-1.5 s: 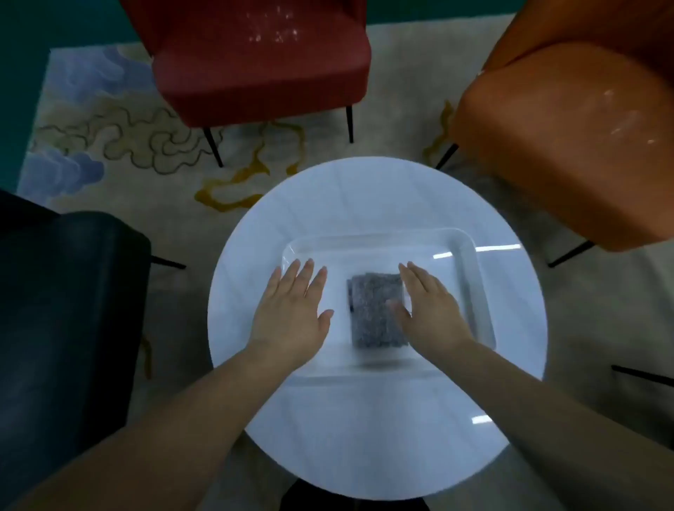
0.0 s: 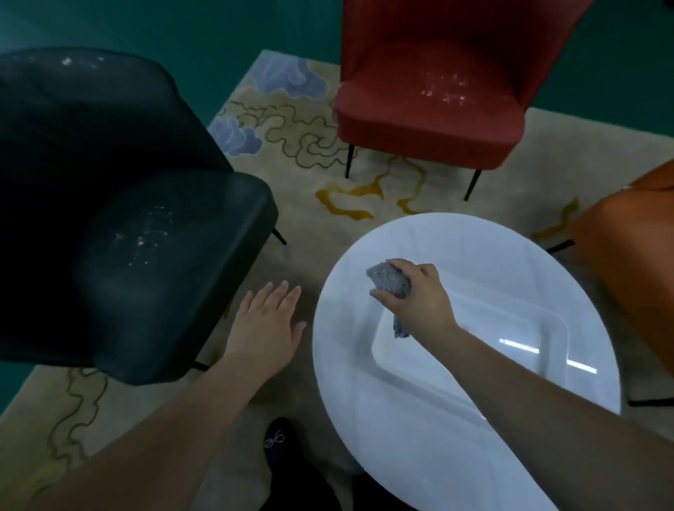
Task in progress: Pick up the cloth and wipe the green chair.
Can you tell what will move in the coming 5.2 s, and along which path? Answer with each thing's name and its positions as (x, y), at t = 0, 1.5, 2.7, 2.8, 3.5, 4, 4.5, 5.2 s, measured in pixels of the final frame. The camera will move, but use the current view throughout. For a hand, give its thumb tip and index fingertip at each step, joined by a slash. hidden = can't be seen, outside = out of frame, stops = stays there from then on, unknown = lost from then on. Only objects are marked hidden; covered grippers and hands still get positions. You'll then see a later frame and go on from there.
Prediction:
gray cloth: (391, 282) (96, 184) (111, 231) (104, 255) (105, 248) (105, 265) (122, 240) (125, 253)
left hand: (306, 314)/(298, 276) (63, 254)/(38, 244) (110, 273)/(87, 264) (111, 272)/(87, 264) (109, 276)/(90, 266) (111, 278)/(91, 267) (126, 281)/(95, 268) (127, 277)/(100, 268)
right hand: (373, 288)/(386, 260) (97, 192)/(100, 177) (121, 233)/(113, 227) (115, 257)/(99, 254) (115, 249)/(104, 243) (114, 269)/(105, 266) (131, 247)/(124, 248) (136, 257)/(125, 252)

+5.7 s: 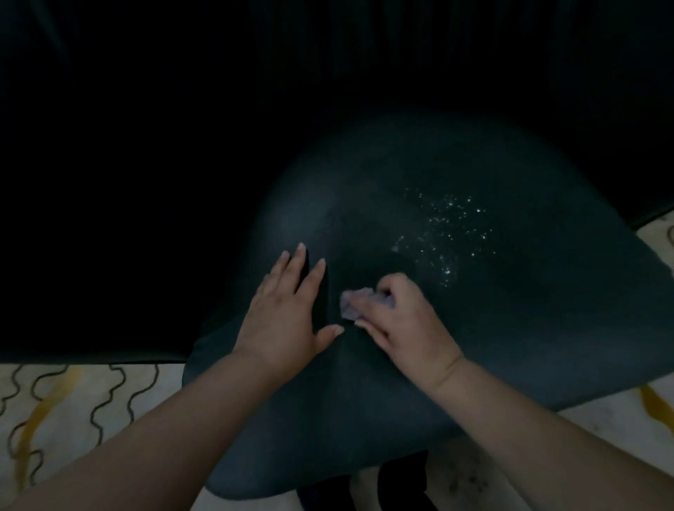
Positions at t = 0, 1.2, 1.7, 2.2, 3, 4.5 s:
gray cloth: (360, 302) hidden (452, 210) (462, 170) (390, 238) (398, 247)
left hand: (344, 321)/(319, 250) (378, 286)/(354, 205) (378, 274)/(350, 191) (380, 272)/(351, 190) (373, 283)/(349, 203) (363, 294)/(331, 217)

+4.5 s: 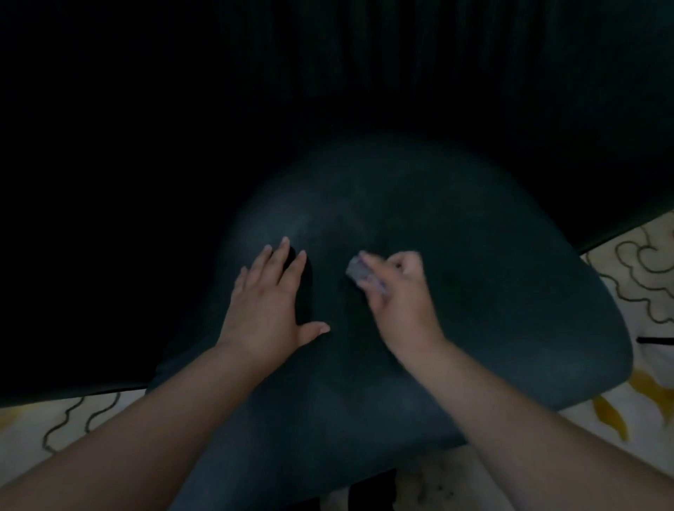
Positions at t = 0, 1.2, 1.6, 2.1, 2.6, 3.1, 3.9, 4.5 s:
gray cloth: (365, 274) (331, 170) (93, 110) outside outside outside outside outside
left hand: (331, 320)/(300, 242) (207, 213)/(202, 148) unknown
right hand: (366, 269)/(363, 268) (324, 158)/(327, 131) (75, 93)/(70, 29) outside outside outside outside outside

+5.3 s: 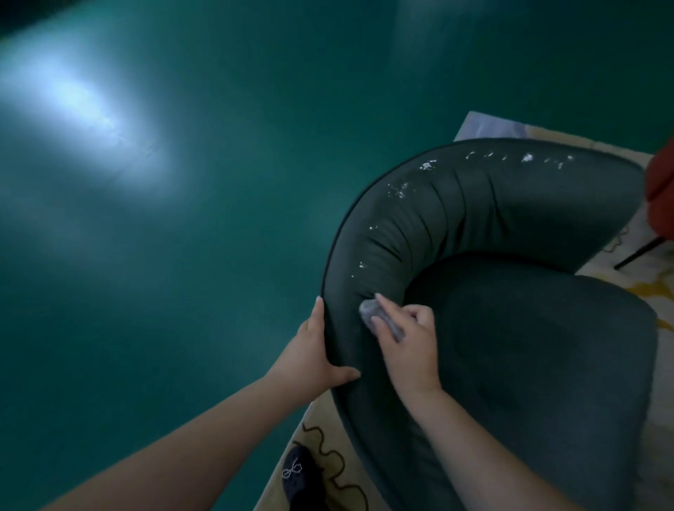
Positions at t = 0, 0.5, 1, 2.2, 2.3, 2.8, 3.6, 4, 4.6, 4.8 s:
gray cloth: (379, 317) (374, 315) (368, 298) (379, 247) (390, 247) (372, 218) (419, 192) (416, 180) (442, 172) (426, 161)
left hand: (361, 371)/(316, 293) (347, 344)/(323, 265) (341, 326)/(326, 254) (353, 286)/(339, 221) (353, 277)/(342, 213) (357, 248)/(361, 189) (364, 222)/(387, 176) (377, 212)/(396, 169) (392, 197)/(413, 157) (401, 191)/(423, 153)
right hand: (374, 319)/(379, 292) (371, 318)/(376, 293) (362, 304)/(368, 278) (374, 248)/(382, 227) (388, 244)/(398, 226) (372, 219)/(381, 200) (417, 188)/(430, 178) (408, 181)/(424, 163) (437, 169)/(452, 160) (422, 159)/(437, 147)

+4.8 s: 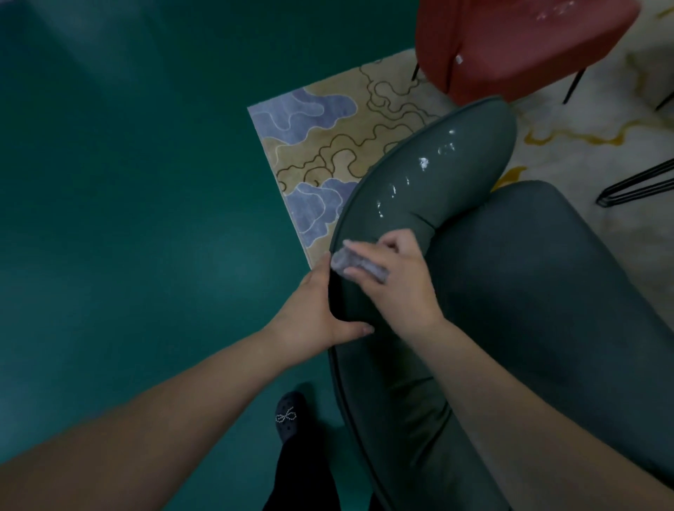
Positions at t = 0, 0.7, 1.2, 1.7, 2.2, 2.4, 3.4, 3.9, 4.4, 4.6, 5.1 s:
gray cloth: (356, 263) (375, 245) (378, 220) (397, 194) (417, 176) (421, 167) (465, 131) (494, 112) (471, 119) (481, 122) (503, 152)
left hand: (372, 329)/(334, 250) (355, 295)/(352, 212) (366, 250)/(359, 182) (379, 229)/(377, 160) (393, 208)/(391, 143) (403, 196)/(405, 136) (408, 173)/(441, 115) (416, 170)/(447, 114) (419, 172)/(449, 112) (418, 171)/(449, 110) (424, 129)/(447, 91)
right hand: (348, 266)/(351, 238) (367, 247)/(373, 225) (371, 220)/(380, 197) (389, 196)/(400, 175) (409, 177)/(423, 157) (414, 168)/(427, 150) (457, 128)/(475, 115) (489, 105)/(505, 101) (467, 117)/(483, 108) (476, 119)/(493, 111) (497, 144)/(508, 144)

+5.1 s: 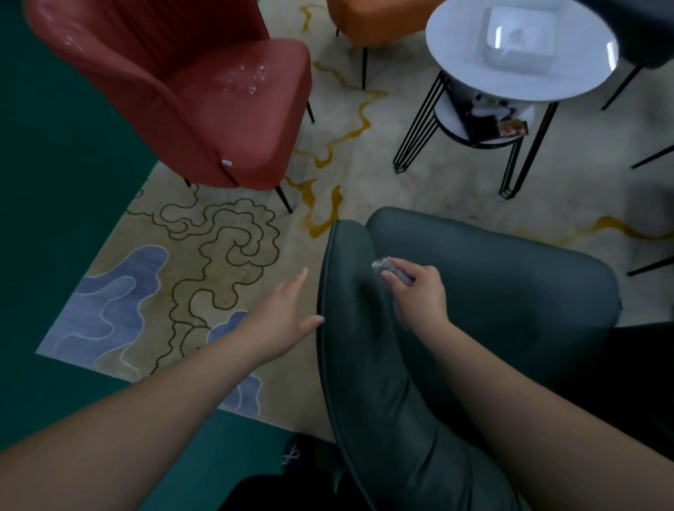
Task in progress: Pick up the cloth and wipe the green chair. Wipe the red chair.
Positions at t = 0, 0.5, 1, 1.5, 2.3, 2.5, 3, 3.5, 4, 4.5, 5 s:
gray cloth: (392, 272) (313, 201) (235, 142) (261, 56) outside outside outside outside (232, 33) (221, 76) (223, 89)
left hand: (323, 315)/(304, 262) (210, 245)/(199, 201) (130, 192)/(124, 150) (160, 99)/(149, 60) (172, 31)/(162, 6) (160, 17)/outside (170, 6)/outside (186, 15)/(160, 11) (202, 63)/(180, 57) (223, 96)/(197, 86) (231, 108)/(202, 96)
right hand: (384, 272)/(386, 261) (302, 199)/(312, 192) (220, 135)/(235, 130) (248, 58)/(263, 40) outside outside outside outside (232, 37)/(227, 30) (220, 78)/(215, 73) (227, 95)/(218, 92)

